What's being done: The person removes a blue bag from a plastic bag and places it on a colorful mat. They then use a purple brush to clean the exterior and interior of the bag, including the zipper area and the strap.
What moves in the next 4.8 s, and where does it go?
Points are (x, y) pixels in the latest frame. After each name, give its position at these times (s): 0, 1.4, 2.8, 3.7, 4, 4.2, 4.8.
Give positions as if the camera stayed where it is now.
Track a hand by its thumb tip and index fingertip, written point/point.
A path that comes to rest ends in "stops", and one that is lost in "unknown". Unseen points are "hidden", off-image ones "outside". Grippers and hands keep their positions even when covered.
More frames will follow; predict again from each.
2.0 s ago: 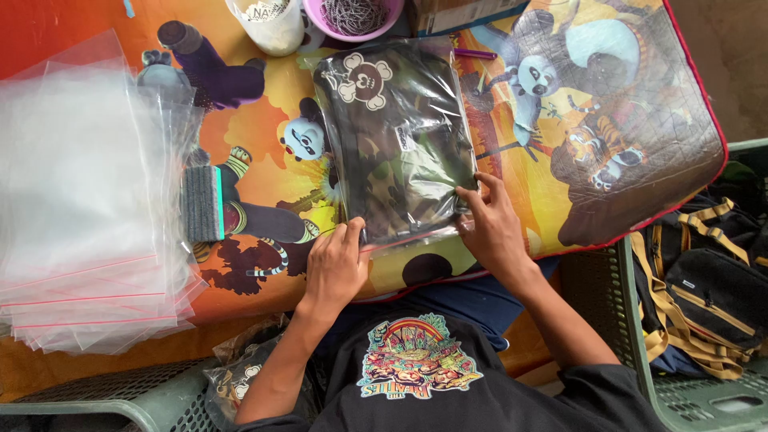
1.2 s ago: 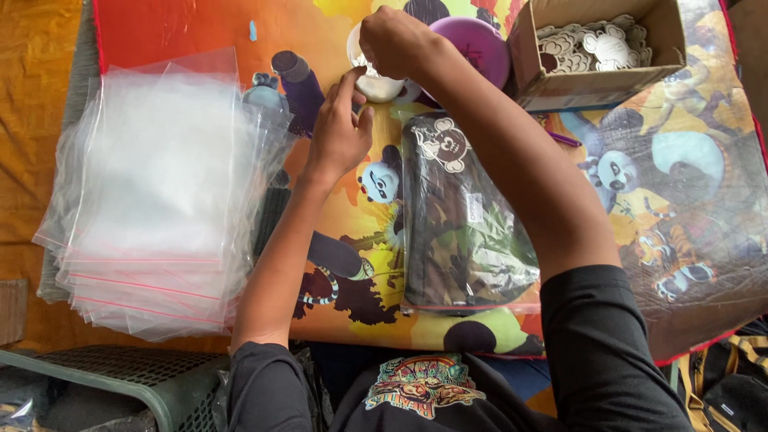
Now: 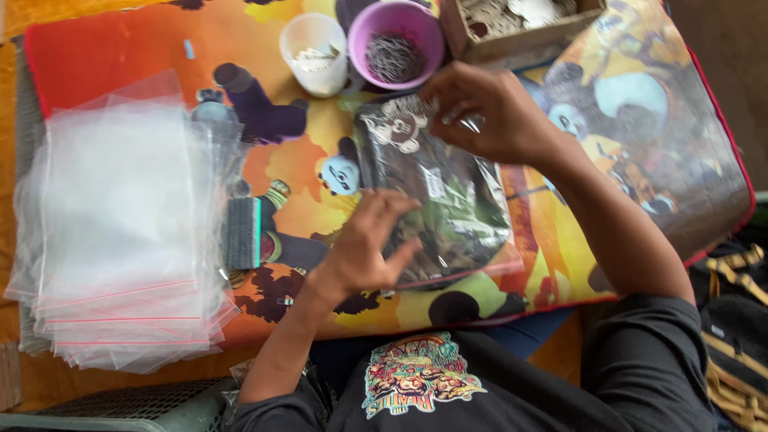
camouflage pouch in clear zip bag: (434, 190) (426, 178) (417, 173) (426, 172) stops
white NAWRI sticker: (472, 122) (420, 182) (420, 167) stops
left hand: (418, 242)/(418, 205) (419, 284)/(393, 234) (408, 273)/(393, 253) (404, 258)/(409, 263) (403, 258)/(410, 262) (406, 260)/(410, 263) (410, 259)/(411, 265)
right hand: (429, 129)/(426, 100) (482, 291)/(489, 286) (478, 237)/(475, 227) (529, 253)/(526, 251) (528, 250)/(525, 253) (530, 253)/(526, 256) (523, 257)/(520, 257)

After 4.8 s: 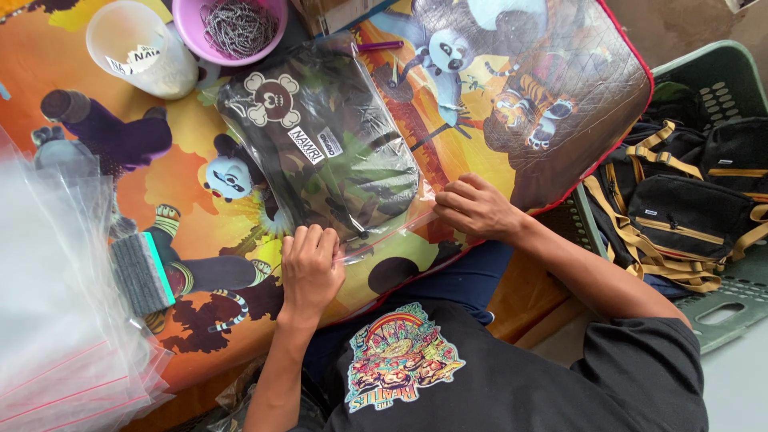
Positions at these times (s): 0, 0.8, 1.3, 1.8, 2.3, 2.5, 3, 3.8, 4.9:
right hand: (438, 209)/(438, 210) (438, 213)/(439, 213) (432, 217)/(432, 215) (428, 214)/(428, 215) (421, 215)/(424, 217) (418, 216)/(422, 216) (414, 218)/(415, 217) (405, 224)/(409, 225) (397, 230)/(401, 230)

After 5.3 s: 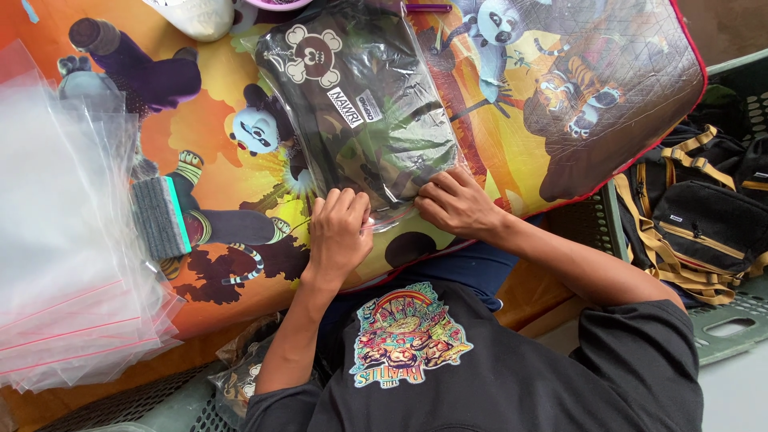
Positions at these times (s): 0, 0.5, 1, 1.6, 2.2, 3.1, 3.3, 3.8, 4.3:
left hand: (364, 220)/(361, 221) (363, 221)/(360, 221) (364, 220)/(362, 220) (364, 218)/(361, 221) (363, 220)/(361, 220) (360, 220)/(356, 221) (361, 220)/(356, 221) (353, 228)/(354, 222) (350, 230)/(330, 211)
right hand: (417, 203)/(421, 203) (411, 205)/(417, 205) (409, 207)/(414, 207) (403, 208)/(408, 211) (400, 210)/(405, 213) (387, 217)/(392, 218) (383, 217)/(390, 218) (378, 219)/(383, 220) (376, 219)/(383, 220)

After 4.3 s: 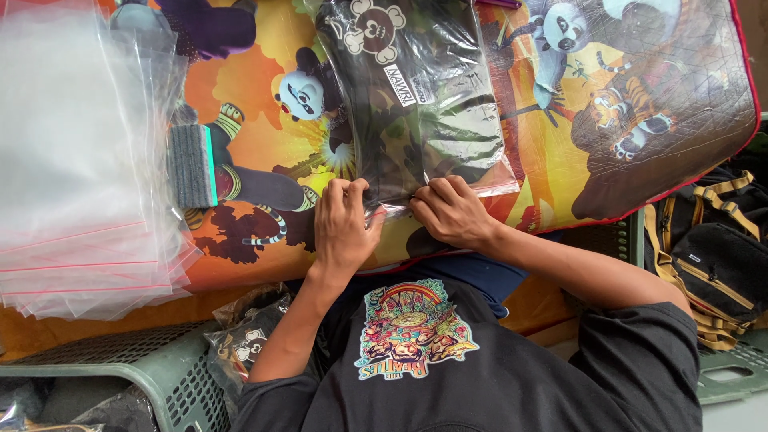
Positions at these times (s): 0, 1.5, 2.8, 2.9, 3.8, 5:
left hand: (381, 211)/(367, 188) (383, 207)/(370, 199) (383, 208)/(370, 199) (384, 208)/(369, 199) (381, 228)/(371, 202) (373, 228)/(370, 201)
right hand: (416, 203)/(421, 206) (410, 198)/(419, 206) (399, 206)/(407, 206) (398, 205)/(407, 207) (396, 209)/(405, 209) (382, 215)/(391, 213)

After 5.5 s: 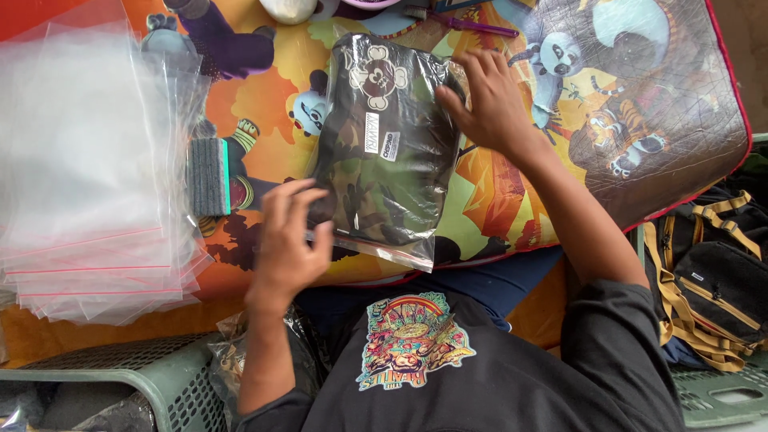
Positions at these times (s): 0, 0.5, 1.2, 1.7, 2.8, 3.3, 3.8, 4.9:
camouflage pouch in clear zip bag: (386, 146) (435, 155) (452, 152) (458, 155) (444, 173) (423, 159) (441, 149) (442, 148)
white NAWRI sticker: (372, 133) (433, 139) hidden hidden hidden hidden hidden hidden
left hand: (322, 220)/(322, 192) (423, 226)/(440, 174) (460, 205)/(473, 152) (460, 209)/(477, 158) (436, 212)/(428, 167) (420, 195)/(416, 152) (372, 146)/(390, 128) (448, 129)/(475, 91)
right hand: (438, 89)/(455, 60) (517, 115)/(531, 113) (504, 93)/(528, 96) (526, 117)/(546, 105) (449, 165)/(497, 113) (395, 181)/(421, 97) (391, 210)/(429, 115) (422, 167)/(465, 117)

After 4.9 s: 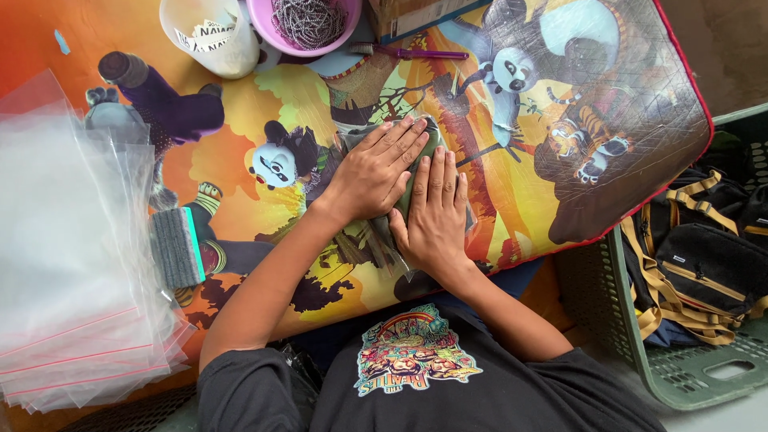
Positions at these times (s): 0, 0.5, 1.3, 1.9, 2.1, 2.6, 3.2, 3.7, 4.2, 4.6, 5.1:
left hand: (409, 174)/(430, 135) (411, 174)/(429, 136) (412, 175)/(446, 137) (398, 218)/(399, 203) (406, 245)/(402, 232) stops
right hand: (390, 211)/(424, 159) (392, 211)/(423, 160) (389, 212)/(425, 164) (416, 214)/(412, 191) (378, 164)/(379, 150) (330, 133)/(339, 133) (333, 136)/(340, 139) (336, 139)/(349, 141) (340, 143)/(357, 140) (337, 145)/(354, 142) (344, 140)/(354, 138)

